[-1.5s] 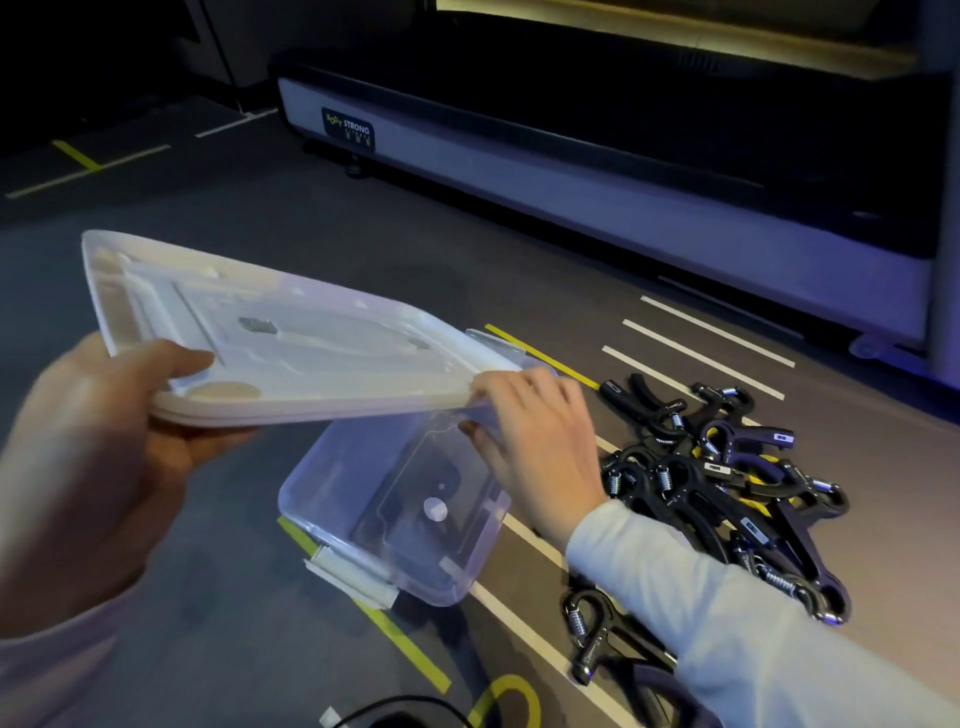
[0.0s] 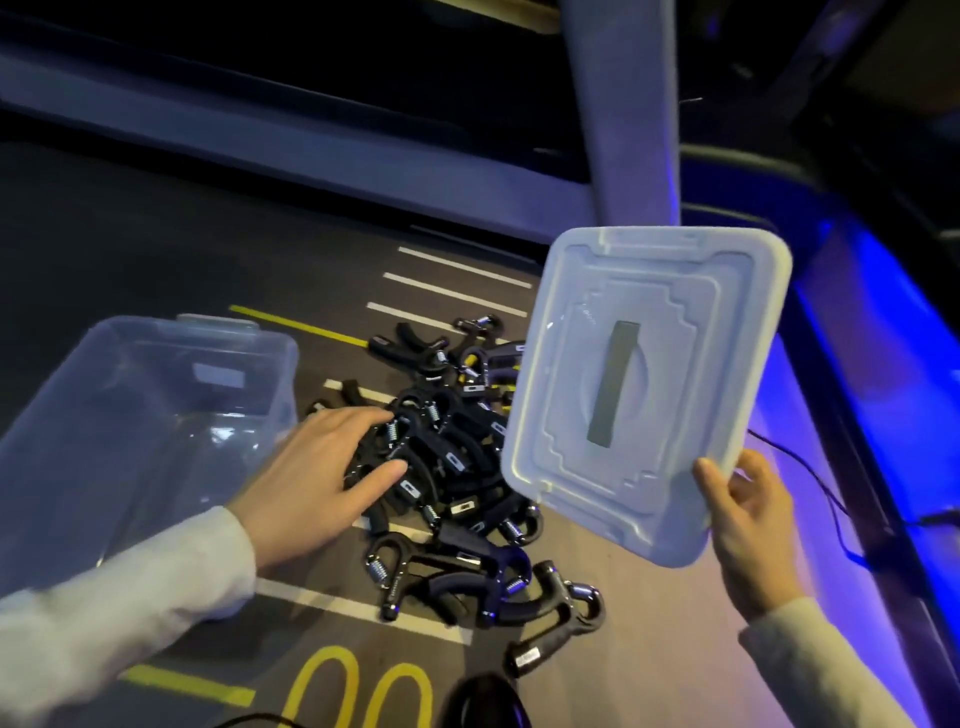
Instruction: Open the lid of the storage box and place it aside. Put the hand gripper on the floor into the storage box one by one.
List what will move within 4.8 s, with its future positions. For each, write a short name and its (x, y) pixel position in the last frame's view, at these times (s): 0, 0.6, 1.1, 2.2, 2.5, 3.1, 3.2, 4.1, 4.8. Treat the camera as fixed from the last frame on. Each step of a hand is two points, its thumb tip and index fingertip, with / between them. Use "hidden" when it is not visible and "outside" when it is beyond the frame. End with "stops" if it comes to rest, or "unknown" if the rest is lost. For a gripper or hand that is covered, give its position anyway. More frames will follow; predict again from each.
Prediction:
white plastic box lid: (638, 387) (683, 425) (784, 499) (715, 545) (728, 550) (671, 492) stops
left hand: (414, 464)/(400, 408) (609, 490)/(593, 424) (571, 492)/(579, 479) (604, 533)/(603, 517) (560, 515)/(572, 502) (316, 471)/(343, 452) (257, 476)/(279, 457) (167, 475)/(172, 459) (193, 487)/(199, 461)
right hand: (698, 452)/(700, 464) (781, 506)/(783, 511) (854, 576)/(872, 588) (709, 590)/(705, 582) (653, 550)/(660, 549) (450, 497)/(444, 489) (429, 492)/(424, 483) (402, 461)/(401, 439) (398, 496)/(428, 451)

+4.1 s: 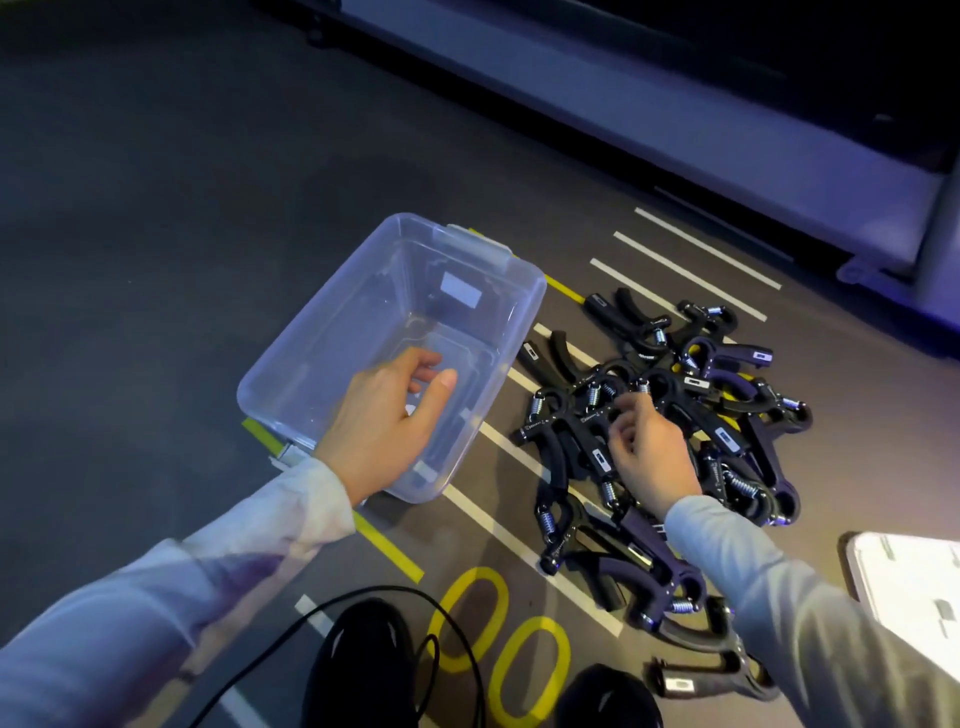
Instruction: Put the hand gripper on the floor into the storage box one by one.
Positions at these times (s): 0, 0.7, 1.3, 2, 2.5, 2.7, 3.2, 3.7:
black hand gripper: (621, 421) (621, 421) (621, 421) (616, 415) (628, 406) (637, 389) (602, 314) (498, 267)
left hand: (454, 370)/(444, 356) (460, 388)/(459, 365) (332, 390)/(247, 366) (341, 394)/(289, 345) (349, 409)/(291, 368) (347, 415)/(295, 376) (369, 415)/(306, 362) (369, 416)/(310, 366)
right hand: (614, 433)/(617, 410) (585, 464)/(627, 431) (589, 459)/(632, 429) (615, 446)/(629, 449) (628, 445)/(645, 452) (633, 431)/(646, 437) (598, 360)/(586, 358) (510, 304)/(503, 309)

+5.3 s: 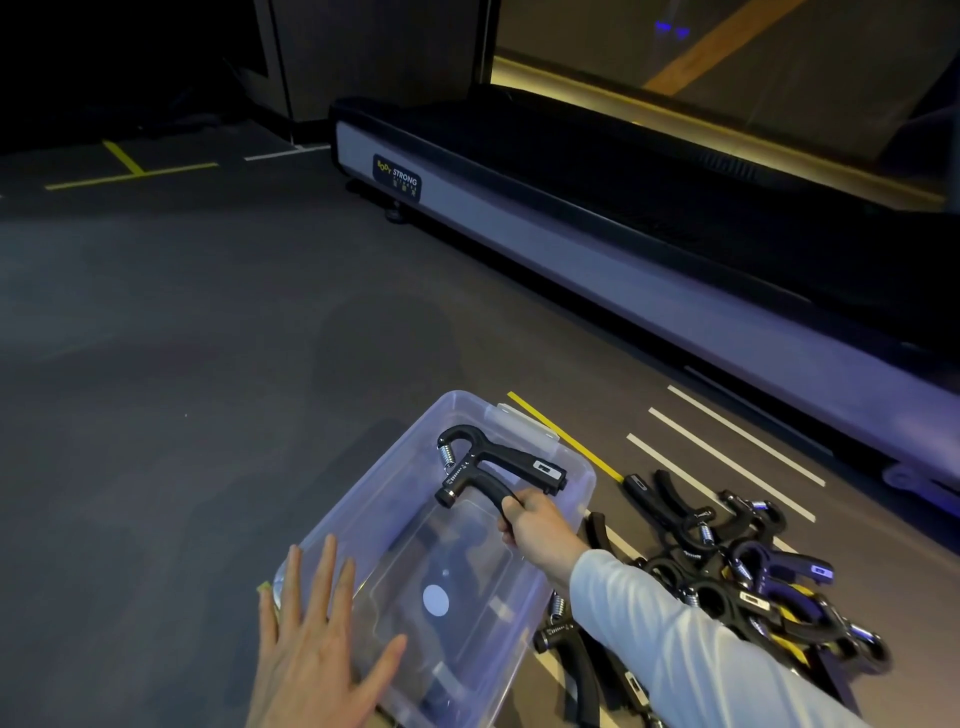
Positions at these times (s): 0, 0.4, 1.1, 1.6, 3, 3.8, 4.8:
black hand gripper: (490, 467) (497, 472) (485, 490) (477, 502) (472, 510) stops
black hand gripper: outside outside outside outside outside outside (698, 641)
left hand: (404, 622)/(349, 567) (398, 609)/(344, 574) (386, 552)/(338, 513) (381, 559)/(340, 510) (358, 600)/(338, 527) (535, 663)/(501, 566) (520, 651)/(486, 573)

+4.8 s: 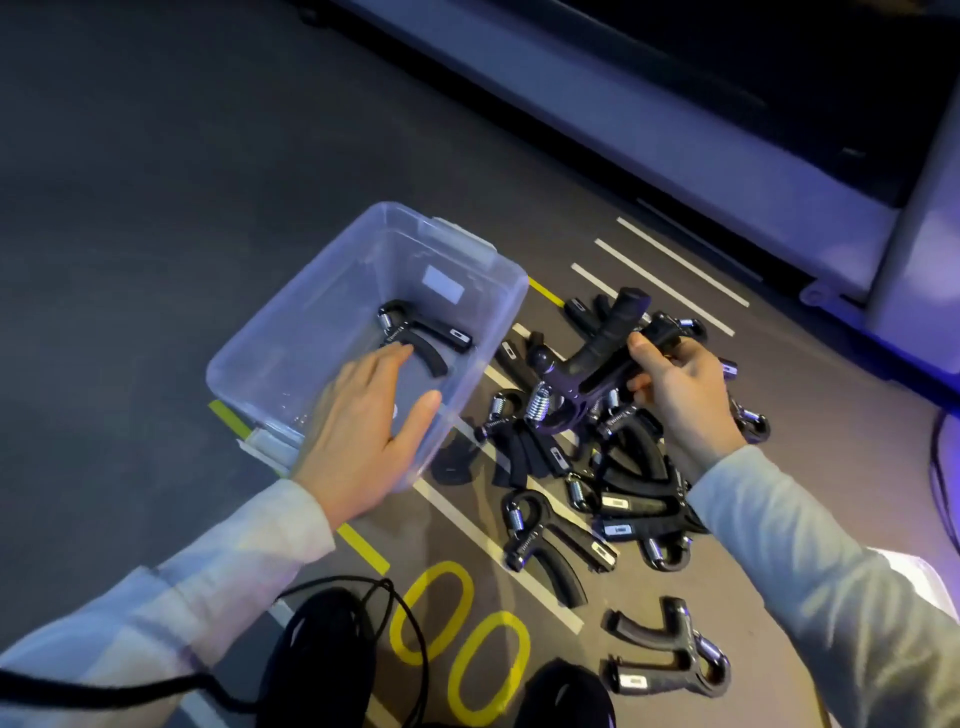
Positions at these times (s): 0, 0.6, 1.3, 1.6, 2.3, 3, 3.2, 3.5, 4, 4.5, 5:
black hand gripper: (588, 368) (373, 287) (376, 359) (376, 361) (373, 364) (365, 362) stops
black hand gripper: (633, 435) (633, 435) (633, 435) (633, 435) (633, 435) (633, 435) (633, 435) (633, 435) (633, 435) (645, 414) (511, 312)
left hand: (433, 390)/(409, 347) (296, 350)/(263, 298) (304, 357)/(266, 306) (306, 362)/(268, 310) (307, 364)/(271, 308) (376, 359)/(352, 308) (461, 382)/(443, 325) (522, 425)/(510, 355) (529, 428)/(526, 360) (471, 370)/(460, 319) (311, 280)/(316, 246)
right hand: (629, 334)/(637, 341) (407, 287)/(404, 300) (397, 366)/(399, 365) (399, 373)/(398, 366) (398, 382)/(411, 369) (441, 358)/(435, 335) (595, 412)/(587, 391) (665, 502)/(664, 485) (687, 444)/(712, 434) (674, 425)/(697, 428) (546, 330)/(563, 318)

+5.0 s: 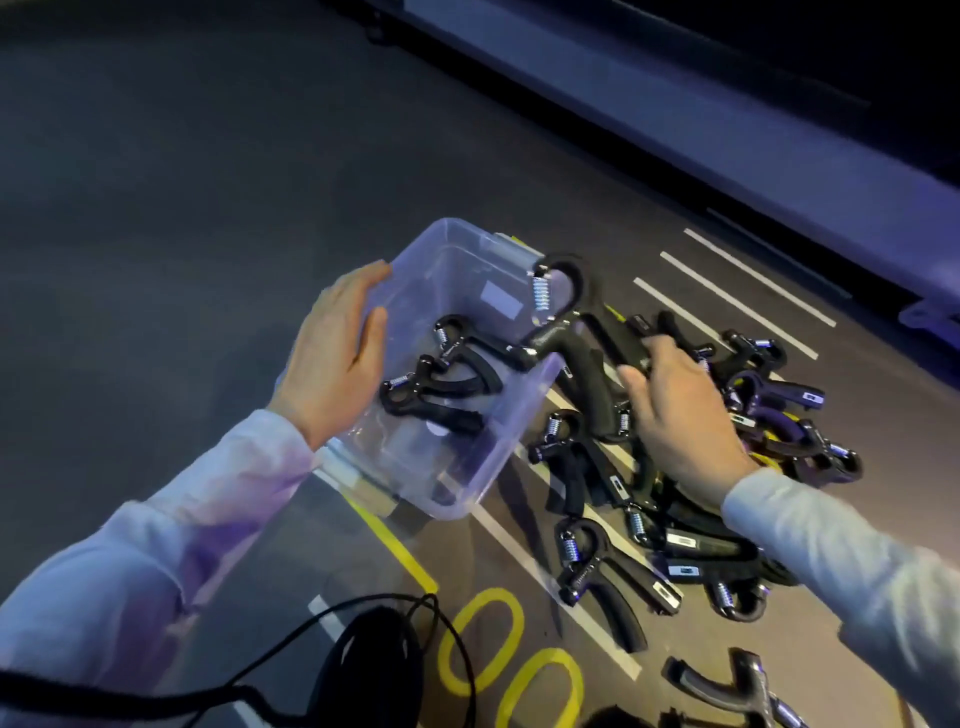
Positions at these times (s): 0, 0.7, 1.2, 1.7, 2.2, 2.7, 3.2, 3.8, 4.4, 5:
black hand gripper: (578, 338) (411, 410) (407, 422) (401, 428) (400, 428) (397, 412) (382, 411) (387, 411) (401, 410) (395, 409)
left hand: (379, 306)/(384, 269) (346, 317)/(342, 288) (337, 346)/(334, 299) (329, 356)/(338, 299) (332, 348)/(333, 298) (330, 334)/(346, 306) (351, 320)/(356, 286) (316, 379)/(310, 318) (323, 374)/(312, 314) (325, 382)/(316, 319)
right hand: (617, 359)/(635, 346) (441, 394)/(460, 379) (438, 417)/(453, 399) (444, 412)/(440, 407) (444, 427)/(446, 416) (435, 411)/(425, 394) (427, 417)/(413, 395) (422, 417)/(416, 411) (431, 422)/(426, 417) (411, 422)/(404, 422)

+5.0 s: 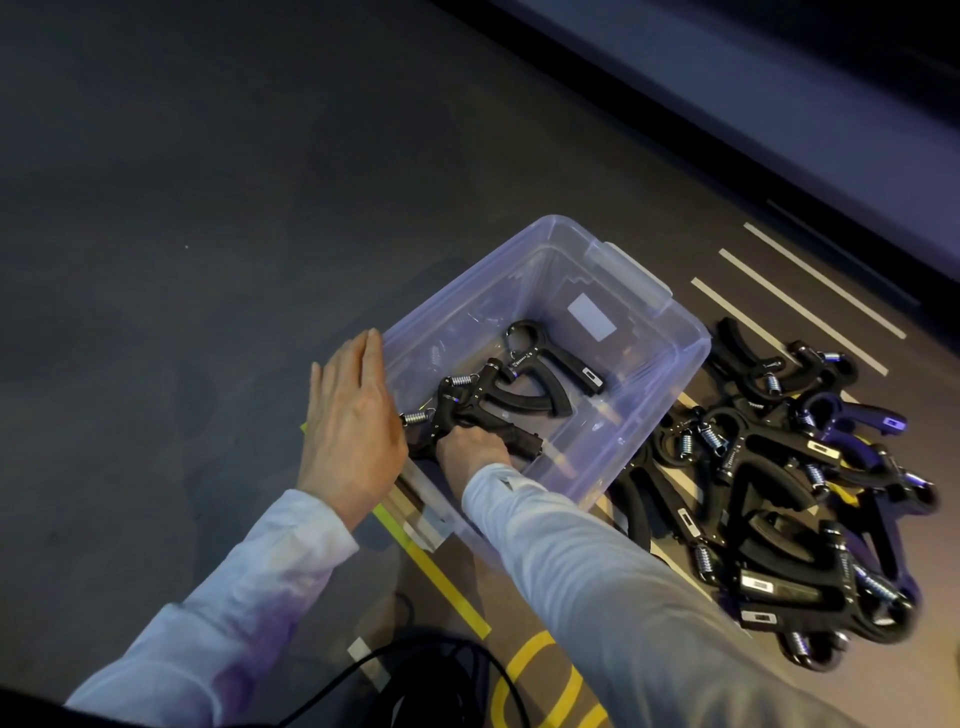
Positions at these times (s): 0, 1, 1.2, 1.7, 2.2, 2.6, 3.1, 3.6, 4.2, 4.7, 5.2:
black hand gripper: (822, 570) (822, 570) (822, 570) (822, 570) (822, 570) (827, 582) (913, 539) (781, 443) (547, 264) (556, 338) (539, 358)
left hand: (377, 407)/(367, 333) (774, 417)/(739, 302) (849, 464)/(821, 339) (793, 585)/(751, 491) (645, 514)/(654, 431) (653, 513)/(654, 426) (718, 504)/(693, 416) (706, 459)/(736, 449) (547, 299)/(545, 289) (612, 501)/(585, 433) (576, 513)/(560, 464)
right hand: (462, 445)/(451, 441) (757, 408)/(760, 366) (939, 471)/(934, 434) (958, 655)/(954, 626) (865, 610)/(896, 582) (885, 600)/(878, 584) outside (798, 367)/(802, 353) (569, 323)/(574, 287) (595, 357)/(601, 341) (579, 349)/(580, 335)

